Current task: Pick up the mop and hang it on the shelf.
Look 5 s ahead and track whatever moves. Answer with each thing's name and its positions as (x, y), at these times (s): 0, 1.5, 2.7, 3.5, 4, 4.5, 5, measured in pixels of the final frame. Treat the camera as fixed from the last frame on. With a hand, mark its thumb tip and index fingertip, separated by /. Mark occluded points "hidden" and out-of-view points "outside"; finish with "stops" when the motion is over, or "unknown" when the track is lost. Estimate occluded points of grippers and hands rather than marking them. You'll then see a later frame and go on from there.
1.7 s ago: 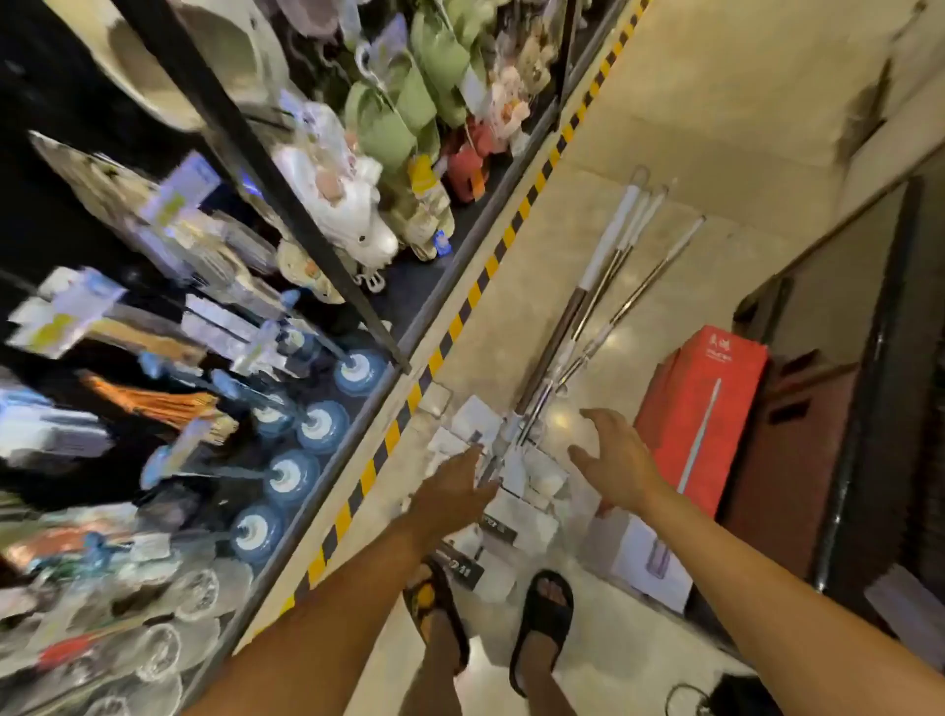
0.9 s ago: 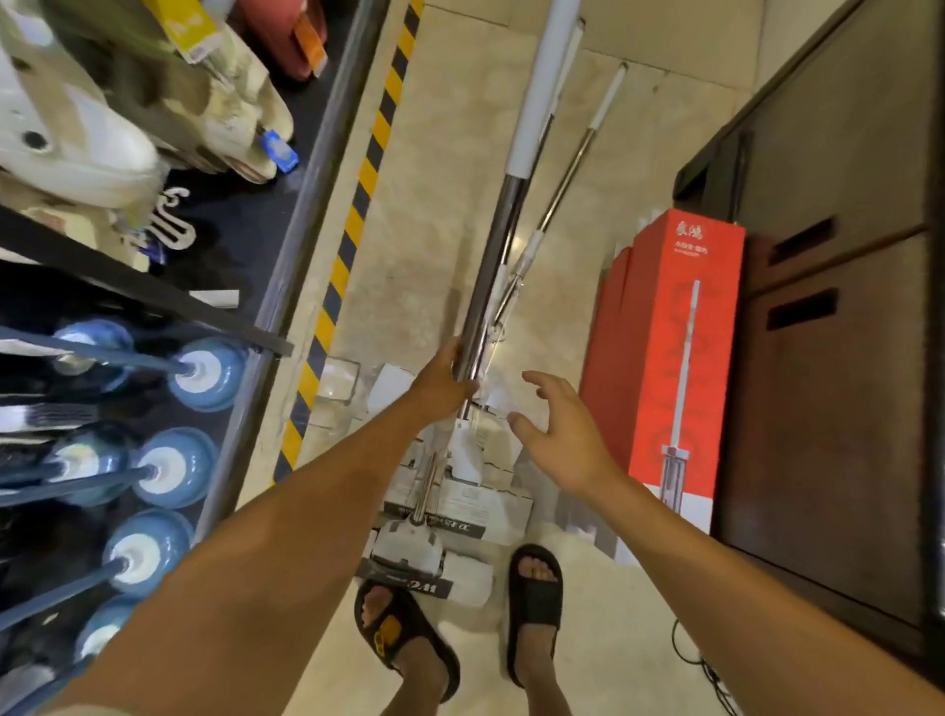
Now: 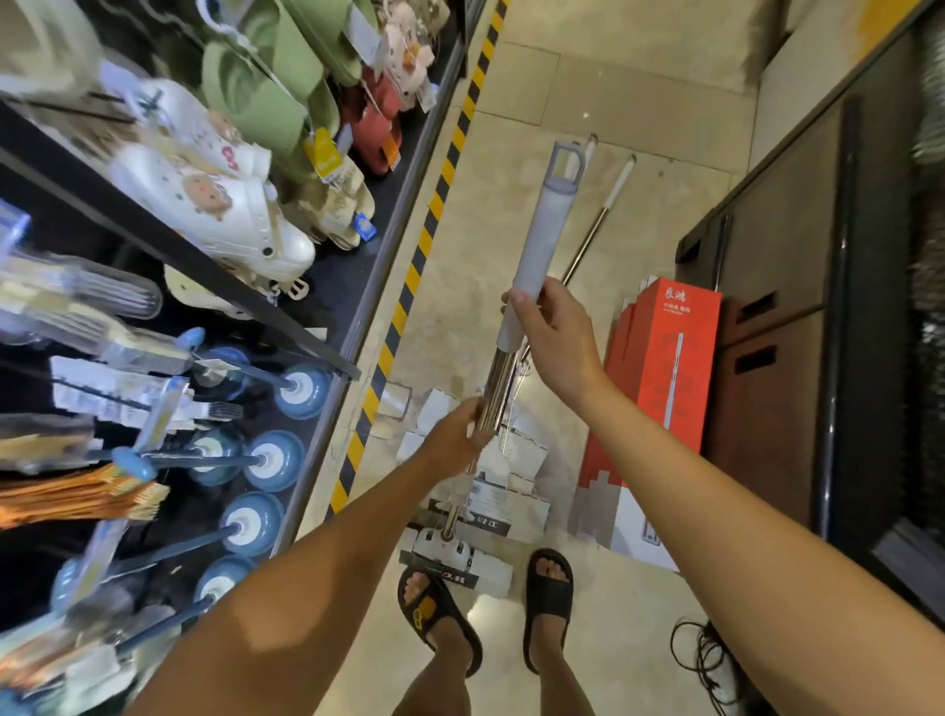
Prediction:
left hand: (490, 431)/(489, 408) outside unknown

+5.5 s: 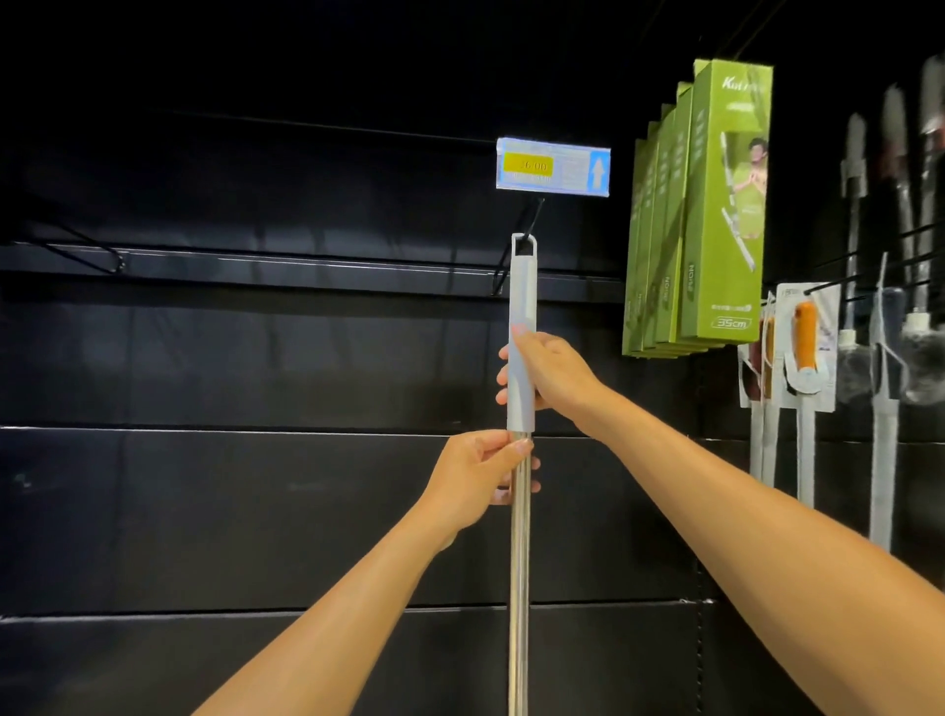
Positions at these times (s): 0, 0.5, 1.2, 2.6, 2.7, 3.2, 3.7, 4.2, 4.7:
white sponge mop with steel pole: (518, 635) (494, 564) (468, 598) (534, 685) (534, 685) hidden hidden hidden hidden
left hand: (524, 441)/(535, 441) (506, 434)/(515, 438) (497, 433)/(504, 432) outside outside unknown
right hand: (513, 326)/(502, 355) (497, 345)/(490, 368) (489, 355)/(487, 371) outside outside unknown

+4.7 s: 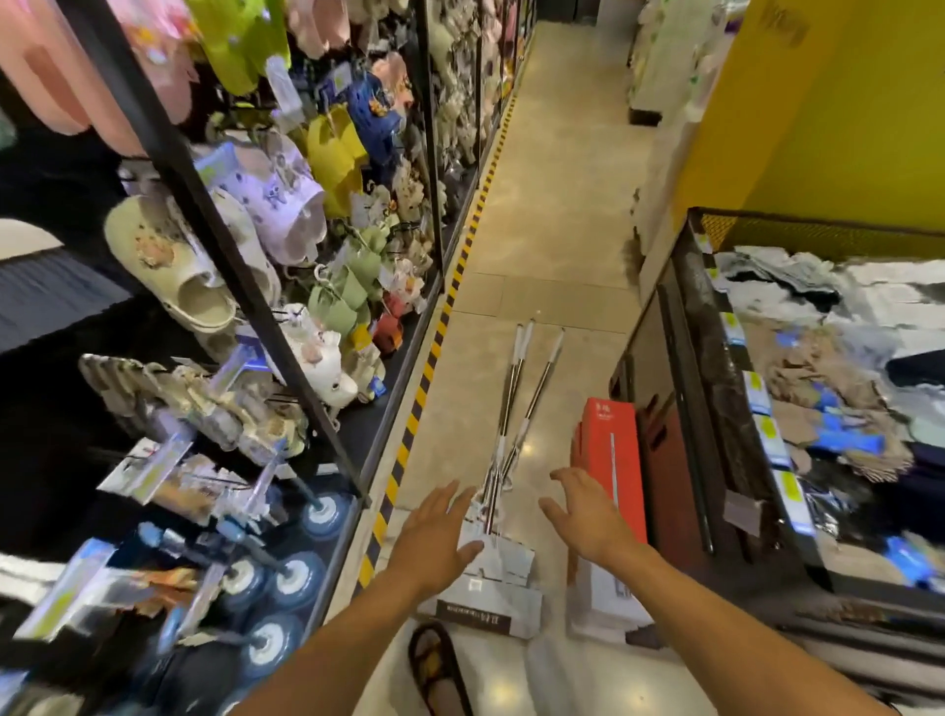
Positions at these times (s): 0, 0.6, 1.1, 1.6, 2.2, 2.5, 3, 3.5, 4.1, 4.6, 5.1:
white sponge mop with steel pole: (499, 447) (499, 447) (501, 450) (500, 456) (507, 472) (506, 478) (501, 481) (509, 475) (502, 461) (475, 491) (466, 531)
left hand: (482, 531)/(471, 476) (477, 460)/(476, 441) (495, 492)/(488, 485) (486, 492)/(488, 484) (488, 506)/(496, 505) (489, 504)/(499, 501) (489, 394)/(508, 413) (493, 404)/(519, 423) (525, 403)/(519, 412) (489, 443)/(488, 442) (479, 480)/(474, 470)
right hand: (541, 495)/(552, 472) (518, 439)/(525, 434) (530, 475)/(534, 471) (526, 478)/(528, 474) (517, 458)/(522, 459) (526, 441)/(507, 449) (523, 448)/(504, 457) (565, 333)/(537, 336) (514, 331)/(513, 338) (471, 368)/(470, 375) (447, 413)/(443, 415)

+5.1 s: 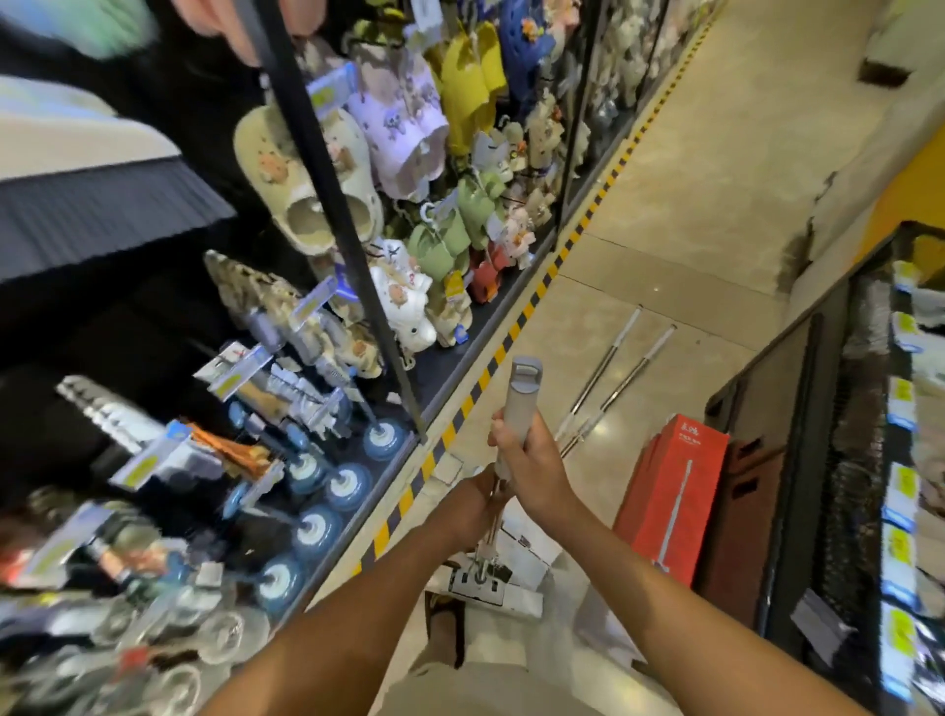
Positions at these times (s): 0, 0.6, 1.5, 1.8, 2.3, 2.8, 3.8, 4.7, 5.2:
white sponge mop with steel pole: (492, 524) (386, 609) outside hidden hidden hidden hidden hidden hidden
left hand: (514, 488)/(515, 472) (366, 605)/(367, 606) outside unknown
right hand: (493, 422)/(491, 418) (245, 609)/(236, 609) unknown

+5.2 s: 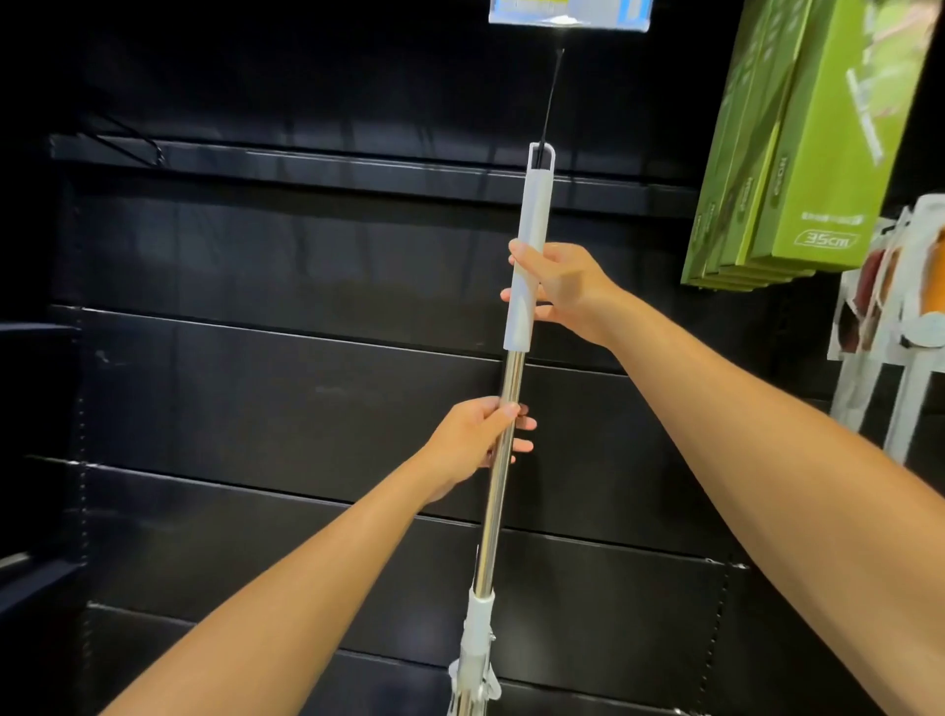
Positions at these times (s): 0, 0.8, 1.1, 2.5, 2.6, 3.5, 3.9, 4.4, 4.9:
white sponge mop with steel pole: (480, 608) (478, 632) (478, 632) hidden hidden hidden hidden hidden hidden
left hand: (511, 406)/(525, 411) (494, 524)/(479, 462) (493, 685)/(481, 603) unknown
right hand: (512, 245)/(512, 261) (550, 453)/(555, 432) (607, 681)/(612, 640) unknown

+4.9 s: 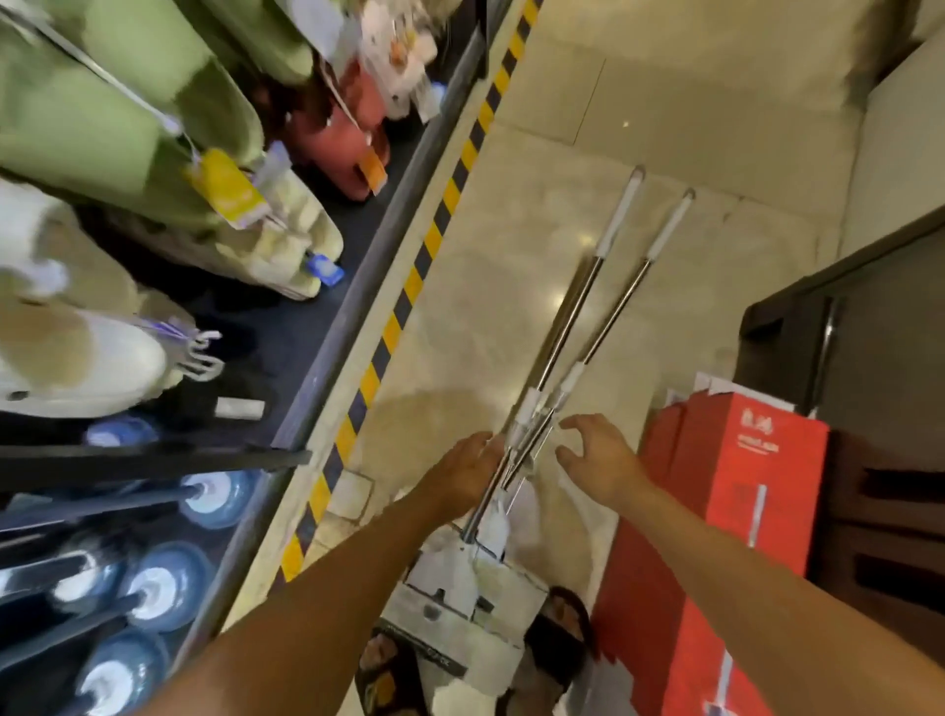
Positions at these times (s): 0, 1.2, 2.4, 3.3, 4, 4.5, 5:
white sponge mop with steel pole: (527, 407) (518, 428) (443, 620) outside hidden hidden hidden
left hand: (499, 435)/(493, 428) (491, 405)/(529, 437) (589, 437)/(587, 407) unknown
right hand: (560, 453)/(563, 430) (597, 331)/(546, 347) unknown

